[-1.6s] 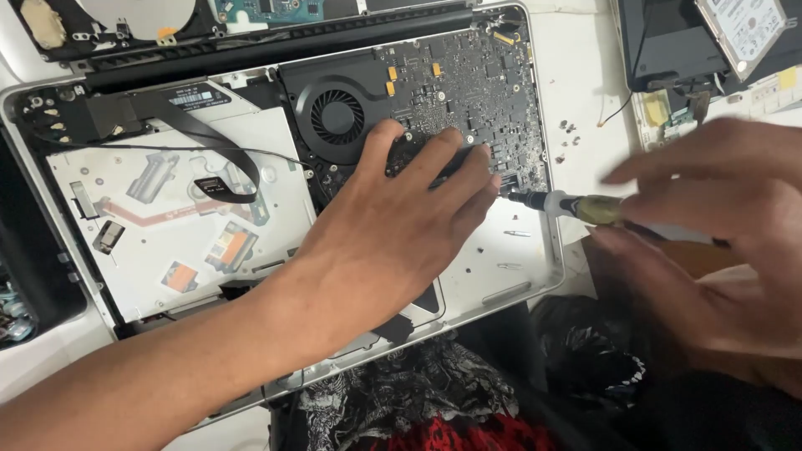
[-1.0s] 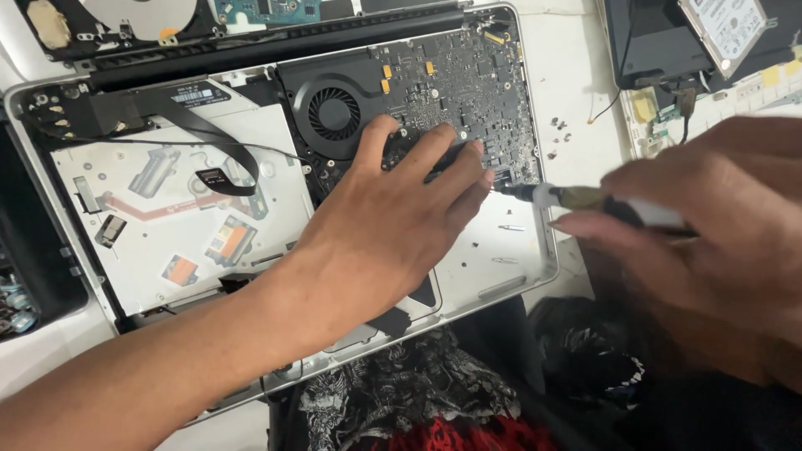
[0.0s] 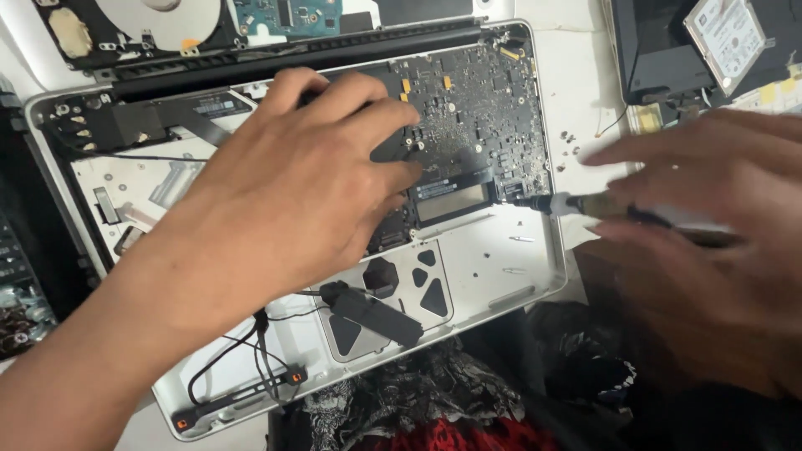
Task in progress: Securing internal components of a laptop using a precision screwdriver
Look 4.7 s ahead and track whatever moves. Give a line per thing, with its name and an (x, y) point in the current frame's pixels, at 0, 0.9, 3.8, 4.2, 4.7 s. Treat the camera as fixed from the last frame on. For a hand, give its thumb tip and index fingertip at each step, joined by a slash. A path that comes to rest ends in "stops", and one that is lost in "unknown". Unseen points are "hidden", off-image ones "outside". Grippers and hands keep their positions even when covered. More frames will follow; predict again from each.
precision screwdriver with taped handle: (609, 207) (612, 207) (590, 123) (552, 104) (531, 121)
left hand: (367, 211)/(399, 187) (364, 212)/(397, 179) (285, 198)/(302, 201) (283, 201)/(312, 181) (283, 202)/(306, 191)
right hand: (597, 231)/(603, 194) (606, 246)/(627, 160) (647, 145)/(607, 110) (617, 177)/(549, 74) (515, 124)/(565, 111)

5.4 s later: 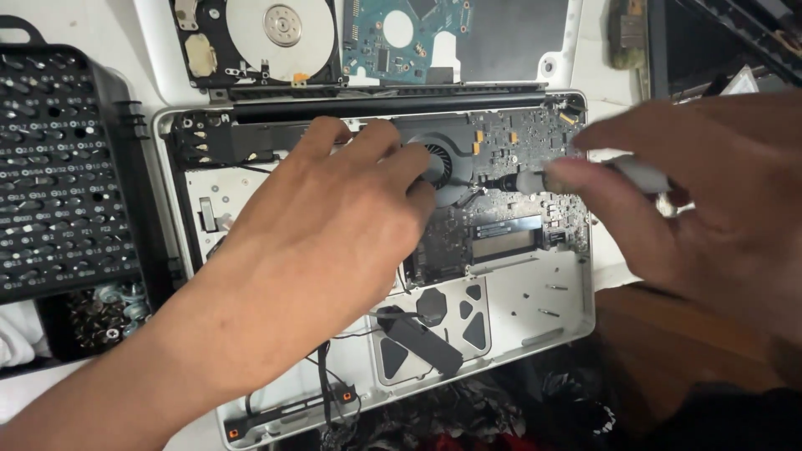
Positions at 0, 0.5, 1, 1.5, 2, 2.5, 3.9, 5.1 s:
precision screwdriver with taped handle: (589, 178) (577, 181) (579, 183) (583, 180) (582, 169) (583, 167) (587, 165) (535, 158)
left hand: (368, 215)/(390, 226) (362, 213)/(389, 228) (364, 213)/(389, 229) (364, 220)/(387, 223) (365, 214)/(388, 224) (363, 216)/(387, 223) (365, 223)/(396, 205) (327, 220)/(340, 254)
right hand: (553, 201)/(570, 148) (561, 222)/(572, 145) (593, 202)/(579, 152) (552, 212)/(584, 132) (578, 162)/(598, 138) (583, 160)/(599, 131) (562, 191)/(592, 140) (494, 174)/(526, 119)

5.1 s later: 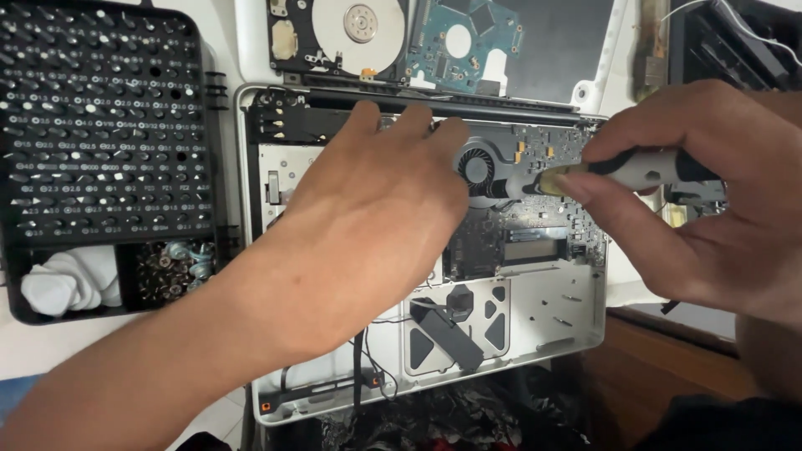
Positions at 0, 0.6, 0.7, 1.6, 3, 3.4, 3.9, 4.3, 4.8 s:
precision screwdriver with taped handle: (601, 173) (594, 168) (592, 168) (556, 186) (514, 197) (502, 200) (764, 234) (697, 350) (671, 335)
tiny dark screw: hidden hidden hidden hidden hidden hidden hidden (580, 323) (573, 306)
left hand: (390, 213)/(400, 245) (404, 215)/(407, 242) (403, 213)/(407, 241) (404, 218)/(413, 237) (402, 227)/(416, 231) (400, 226)/(411, 221) (444, 235)/(458, 172) (508, 296)/(507, 277) (503, 295)/(504, 309)
right hand: (561, 184)/(596, 139) (550, 181)/(578, 139) (550, 184)/(576, 138) (514, 217)/(542, 159) (502, 218)/(538, 217) (478, 205)/(547, 231) (714, 232)/(775, 207) (683, 360)/(732, 336) (660, 331)/(692, 333)

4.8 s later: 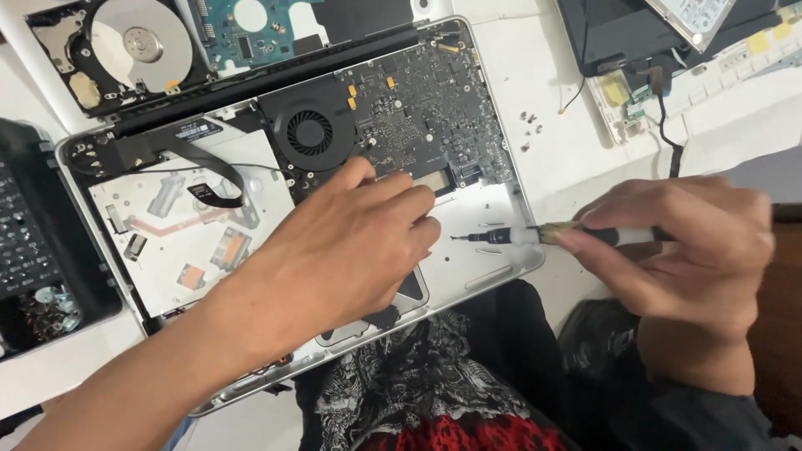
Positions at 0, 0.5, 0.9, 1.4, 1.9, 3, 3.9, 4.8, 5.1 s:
precision screwdriver with taped handle: (566, 234) (598, 240) (625, 239) (632, 241) (615, 110) (418, 91) (408, 94) (400, 115) (407, 104)
tiny dark screw: (452, 237) (460, 248) (465, 243) (451, 222) (407, 141) (336, 141) (332, 137) (330, 140) (337, 136)
left hand: (388, 246)/(384, 261) (425, 248)/(408, 265) (454, 243)/(438, 247) (451, 217)/(433, 226) (377, 177)/(334, 67) (340, 214)/(338, 146) (341, 208)/(335, 146) (343, 206)/(340, 146) (342, 208)/(344, 145)
right hand: (552, 234)/(590, 225) (590, 238)/(618, 234) (637, 226)/(670, 223) (619, 264)/(688, 253) (615, 116)/(642, 86) (408, 109)/(417, 66) (392, 122)/(408, 63) (381, 149)/(390, 104) (385, 153)/(400, 102)

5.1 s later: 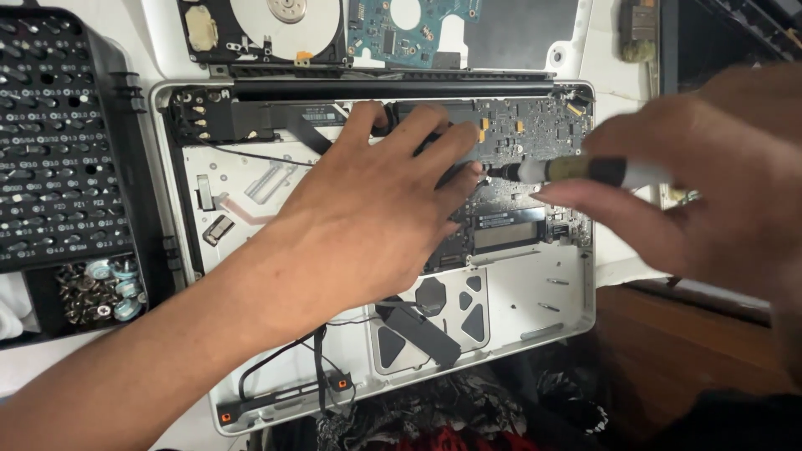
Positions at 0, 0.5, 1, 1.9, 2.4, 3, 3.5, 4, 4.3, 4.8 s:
precision screwdriver with taped handle: (586, 170) (584, 160) (579, 178) (577, 167) (587, 166) (600, 165) (729, 339) (696, 359) (695, 428) (706, 436)
tiny dark screw: (514, 306) (514, 306) (514, 306) (514, 306) (514, 306) (514, 306) hidden hidden hidden (582, 326)
left hand: (442, 237)/(462, 174) (446, 233)/(459, 156) (455, 226)/(434, 94) (440, 215)/(375, 96) (437, 211)/(378, 85) (472, 246)/(443, 140) (495, 317)/(500, 311) (569, 325)/(552, 323) (642, 324)/(617, 338) (655, 343)/(629, 350)
right hand: (543, 208)/(573, 163) (548, 193)/(585, 127) (549, 206)/(571, 148) (547, 186)/(580, 177) unknown

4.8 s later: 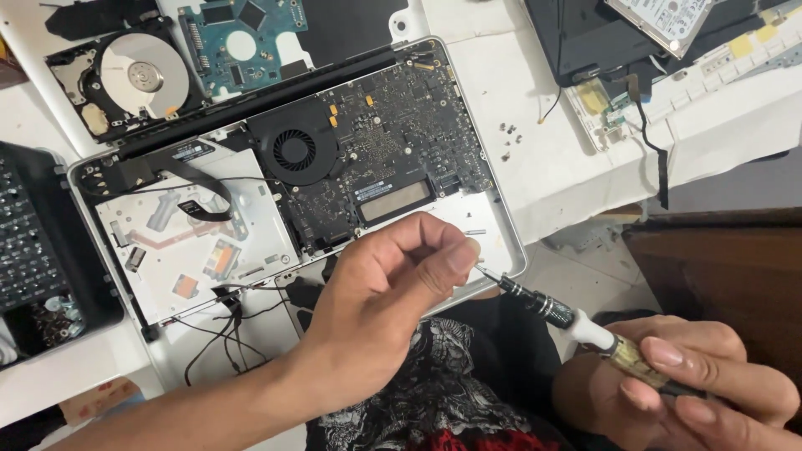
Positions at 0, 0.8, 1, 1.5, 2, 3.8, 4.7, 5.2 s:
precision screwdriver with taped handle: (617, 348) (523, 158) (362, 93) (472, 51) (414, 60) (338, 98) (518, 50) (483, 94)
tiny dark screw: (477, 266) (358, 168) hidden hidden hidden hidden hidden hidden
left hand: (468, 257)/(474, 272) (266, 207)/(248, 174) (283, 207)/(266, 159) (286, 232)/(283, 189) (288, 229)/(285, 194) (293, 234)/(286, 186) (239, 196)/(225, 162) (235, 185)/(206, 175)
right hand: (648, 370)/(685, 389) (516, 172)/(589, 146) (352, 123)/(377, 60) (463, 72)/(450, 71) (394, 76)/(399, 73) (342, 129)/(342, 83) (527, 68)/(515, 47) (511, 81)/(508, 89)

